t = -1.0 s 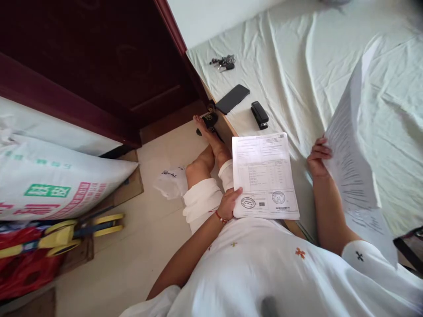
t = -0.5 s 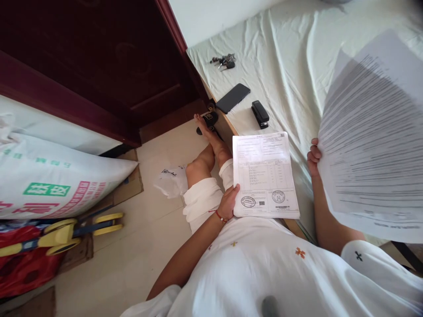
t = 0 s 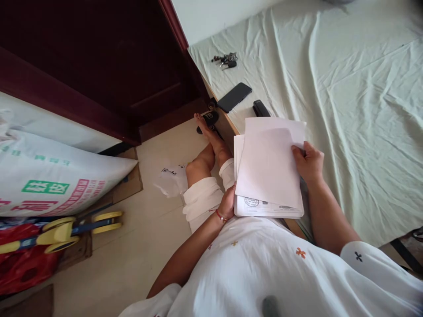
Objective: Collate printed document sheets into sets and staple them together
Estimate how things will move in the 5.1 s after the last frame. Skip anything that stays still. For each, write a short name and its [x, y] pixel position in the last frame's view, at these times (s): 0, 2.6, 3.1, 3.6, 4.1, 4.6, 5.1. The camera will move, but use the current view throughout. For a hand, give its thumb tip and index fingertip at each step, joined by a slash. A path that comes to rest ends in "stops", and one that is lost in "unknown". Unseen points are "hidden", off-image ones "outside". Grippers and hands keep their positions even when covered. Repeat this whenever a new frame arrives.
loose white printed sheets: [272, 162] hidden hidden [266, 169] [266, 170] hidden hidden

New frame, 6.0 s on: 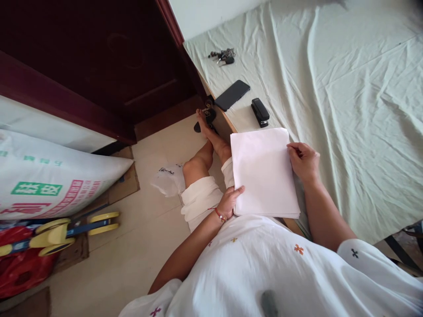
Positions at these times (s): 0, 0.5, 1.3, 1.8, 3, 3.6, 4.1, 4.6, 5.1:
stack of printed documents: [264, 173] [264, 170] [280, 148] [255, 161] [296, 92] [279, 79] [299, 126] [297, 123] [295, 116]
left hand: [246, 187]/[248, 188] [239, 179]/[244, 183] [261, 162]/[257, 177] [240, 171]/[229, 184] [267, 120]/[261, 116] [271, 120]/[269, 120] [254, 124]/[251, 113] [259, 124]/[256, 125] [253, 127]/[250, 125]
right hand: [290, 149]/[286, 147] [297, 143]/[291, 162] [325, 124]/[298, 141] [302, 137]/[280, 151] [308, 125]/[307, 126] [304, 135]/[303, 129] [324, 139]/[323, 134] [321, 137]/[325, 131] [321, 139]/[325, 135]

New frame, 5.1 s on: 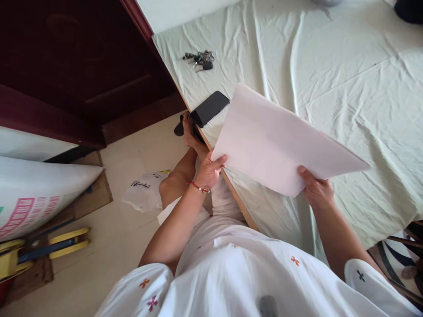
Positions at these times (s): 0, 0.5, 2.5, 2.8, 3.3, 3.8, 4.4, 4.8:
stack of printed documents: [274, 143] [274, 165] [297, 133] [286, 138] [267, 174] [261, 183] [272, 182] [273, 184]
left hand: [229, 156]/[228, 149] [238, 157]/[235, 154] [238, 145]/[238, 138] [243, 153]/[249, 155] [240, 154]/[245, 148] [240, 145]/[242, 139] [244, 139]/[240, 149] [242, 146]/[237, 153]

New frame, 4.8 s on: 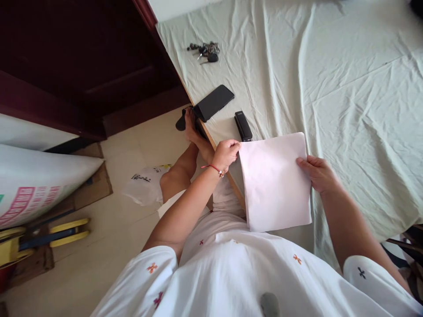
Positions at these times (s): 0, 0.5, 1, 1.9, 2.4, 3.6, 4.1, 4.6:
stack of printed documents: [276, 182] [286, 172] [285, 172] [287, 178] [250, 184] [229, 209] [240, 194] [238, 194]
loose white printed sheets: hidden hidden hidden hidden hidden hidden [331, 193] [287, 166]
left hand: [246, 143]/[241, 150] [248, 141]/[243, 146] [240, 137]/[253, 134] [239, 141]/[250, 133] [222, 199]/[233, 197] [214, 206]/[224, 203] [218, 210]/[223, 205] [218, 212]/[220, 203]
right hand: [294, 160]/[295, 163] [299, 150]/[298, 150] [297, 147]/[298, 149] [307, 156]/[308, 159] [275, 163]/[274, 165] unknown

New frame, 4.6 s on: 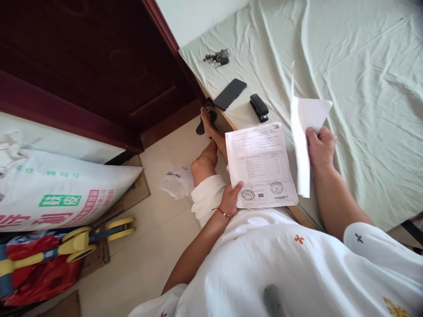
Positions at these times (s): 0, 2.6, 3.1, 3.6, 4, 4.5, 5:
stack of printed documents: [261, 166] [257, 166] [246, 177] [245, 177] [241, 175] [260, 167] [260, 166]
loose white printed sheets: [306, 132] [306, 138] [273, 160] [273, 162] [280, 150] [296, 143] [315, 135]
right hand: [308, 130]/[309, 136] [313, 127]/[317, 124] [293, 141]/[300, 144] [286, 143]/[289, 144] [300, 135]/[301, 133] unknown

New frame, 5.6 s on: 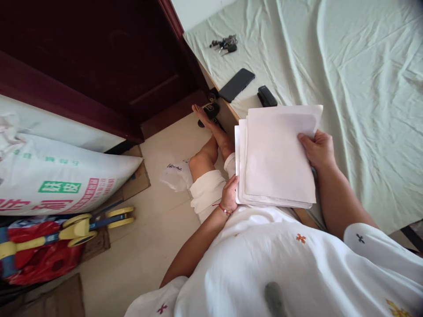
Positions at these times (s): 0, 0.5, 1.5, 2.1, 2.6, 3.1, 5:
stack of printed documents: [250, 176] [250, 176] [266, 164] [266, 164] [252, 181] [252, 181] [265, 164]
loose white printed sheets: [280, 155] [275, 157] [374, 146] [315, 150] [278, 153] [274, 155] hidden
right hand: [297, 137]/[298, 136] [293, 138]/[293, 137] [332, 126]/[323, 123] unknown

